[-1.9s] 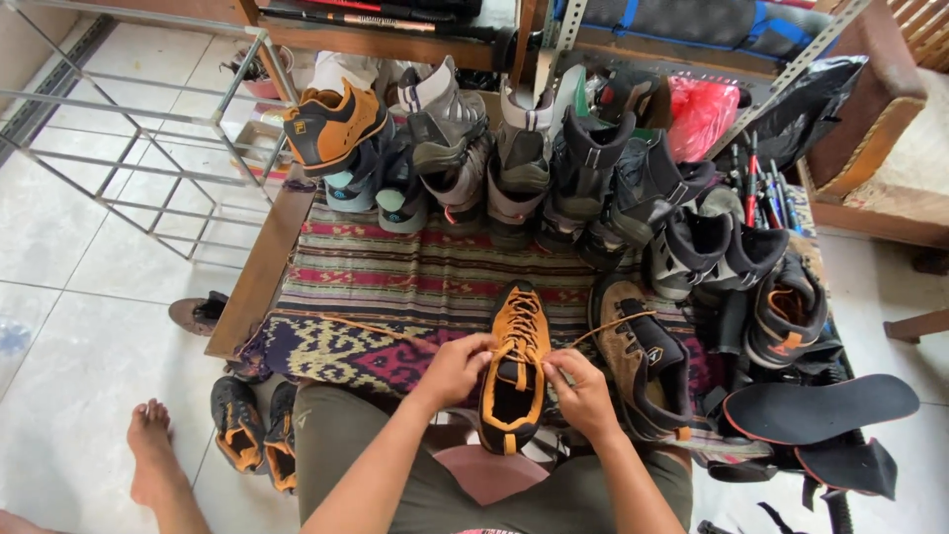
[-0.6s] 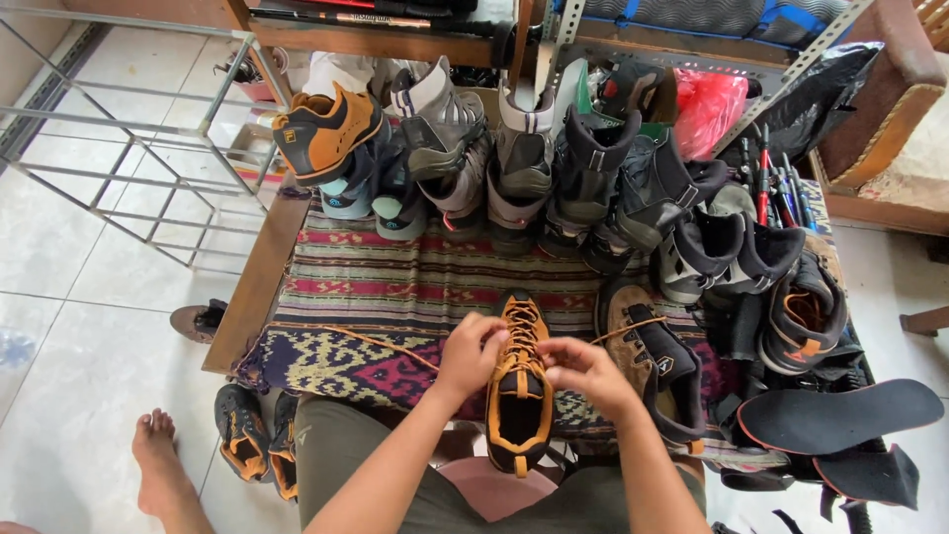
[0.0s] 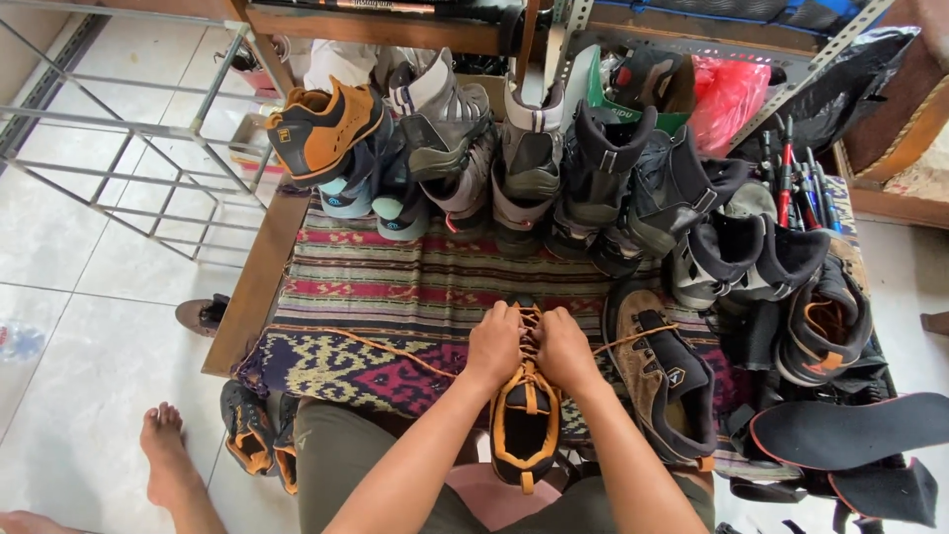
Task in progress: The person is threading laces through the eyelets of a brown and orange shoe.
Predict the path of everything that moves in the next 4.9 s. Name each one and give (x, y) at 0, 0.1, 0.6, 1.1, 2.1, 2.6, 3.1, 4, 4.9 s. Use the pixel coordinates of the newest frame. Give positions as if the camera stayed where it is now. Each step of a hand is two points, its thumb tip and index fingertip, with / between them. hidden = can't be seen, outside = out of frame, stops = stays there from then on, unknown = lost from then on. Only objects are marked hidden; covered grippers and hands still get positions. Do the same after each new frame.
left hand: (524, 328)/(515, 331) (522, 326)/(514, 331) (516, 333)/(509, 339) (523, 353)/(522, 353) (530, 352)/(527, 349) (522, 354)/(518, 354) (509, 354)/(510, 355) (524, 366)/(524, 370) (506, 355)/(507, 356)
right hand: (536, 333)/(543, 335) (539, 335)/(547, 338) (547, 340)/(551, 343) (539, 353)/(541, 353) (541, 344)/(535, 345) (543, 347)/(546, 348) (546, 355)/(545, 357) (538, 367)/(537, 359) (549, 369)/(545, 370)

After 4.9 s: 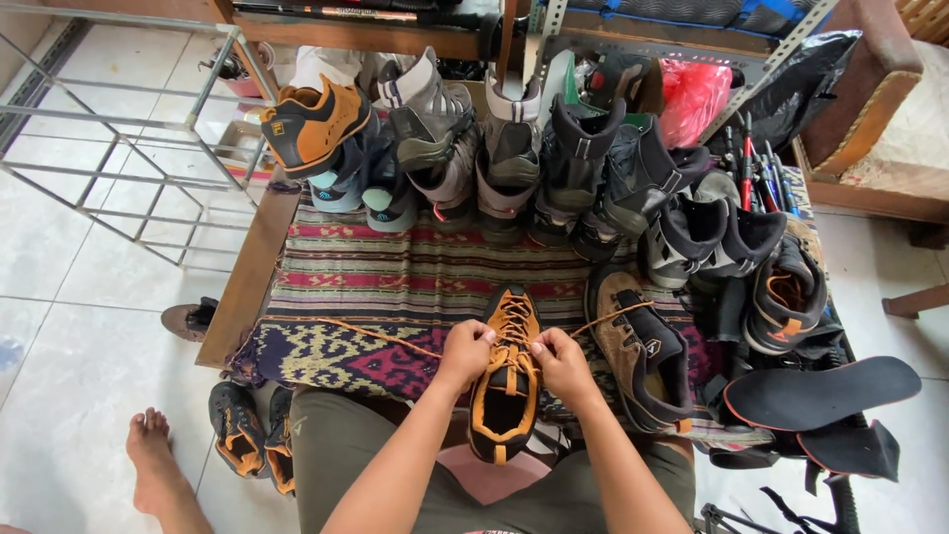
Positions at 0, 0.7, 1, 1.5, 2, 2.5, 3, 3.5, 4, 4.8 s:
left hand: (494, 334)/(495, 336) (497, 350)/(494, 351) (503, 347)/(498, 349) (487, 343)/(485, 344) (494, 341)/(489, 345) (472, 353)/(471, 358) (443, 340)/(443, 346) (491, 379)/(507, 363) (499, 380)/(479, 343) (524, 324)/(522, 332)
right hand: (535, 346)/(532, 348) (533, 355)/(534, 342) (528, 359)/(528, 341) (537, 357)/(534, 342) (535, 355)/(530, 356) (543, 372)/(541, 348) (573, 370)/(572, 359) (514, 384)/(513, 371) (556, 379)/(545, 368) (480, 379)/(481, 345)

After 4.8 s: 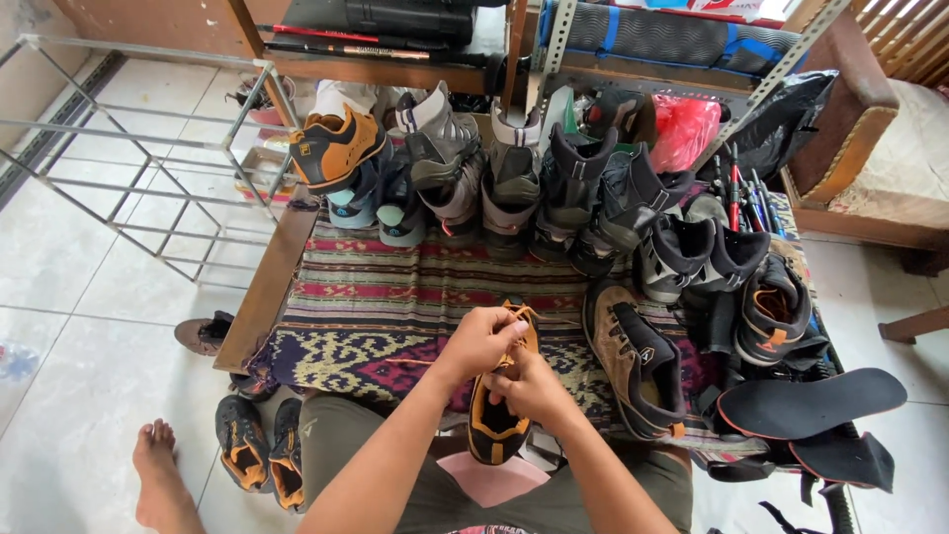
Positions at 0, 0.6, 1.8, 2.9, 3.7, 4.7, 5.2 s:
orange shoelace: (513, 335) (519, 337) (512, 358) (512, 359) (527, 355) (515, 360) (515, 360)
left hand: (526, 328)/(524, 336) (520, 339)/(522, 337) (394, 340)/(398, 344) (481, 349)/(477, 360) (529, 360)/(532, 354) (495, 353)/(489, 357) (478, 343)/(470, 361)
right hand: (485, 378)/(486, 348) (546, 351)/(556, 325) (660, 350)/(652, 354) (546, 374)/(548, 380) (530, 369)/(532, 366) (562, 365)/(566, 369) (573, 367)/(574, 356)

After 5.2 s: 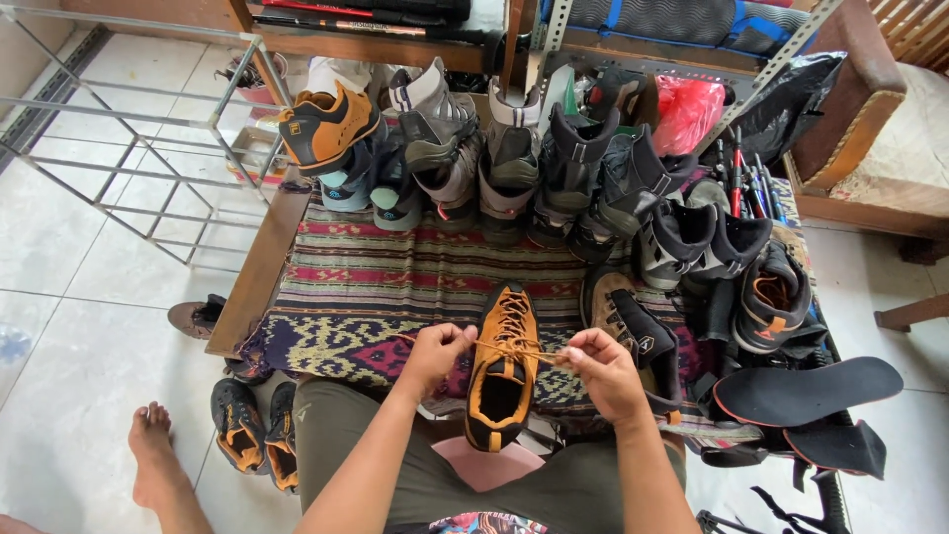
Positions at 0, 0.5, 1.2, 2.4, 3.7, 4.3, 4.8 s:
orange shoelace: (512, 346) (513, 342) (522, 325) (512, 327) (512, 344) stops
left hand: (474, 328)/(466, 346) (474, 290)/(476, 317) (528, 352)/(527, 346) (513, 330)/(513, 326) (490, 338)/(489, 334) (487, 333)/(481, 338) (476, 282)/(487, 310)
right hand: (571, 353)/(572, 342) (561, 313)/(568, 313) (559, 307)/(563, 298) (508, 355)/(514, 343) (555, 367)/(563, 352) (546, 381)/(542, 364) (564, 304)/(560, 330)

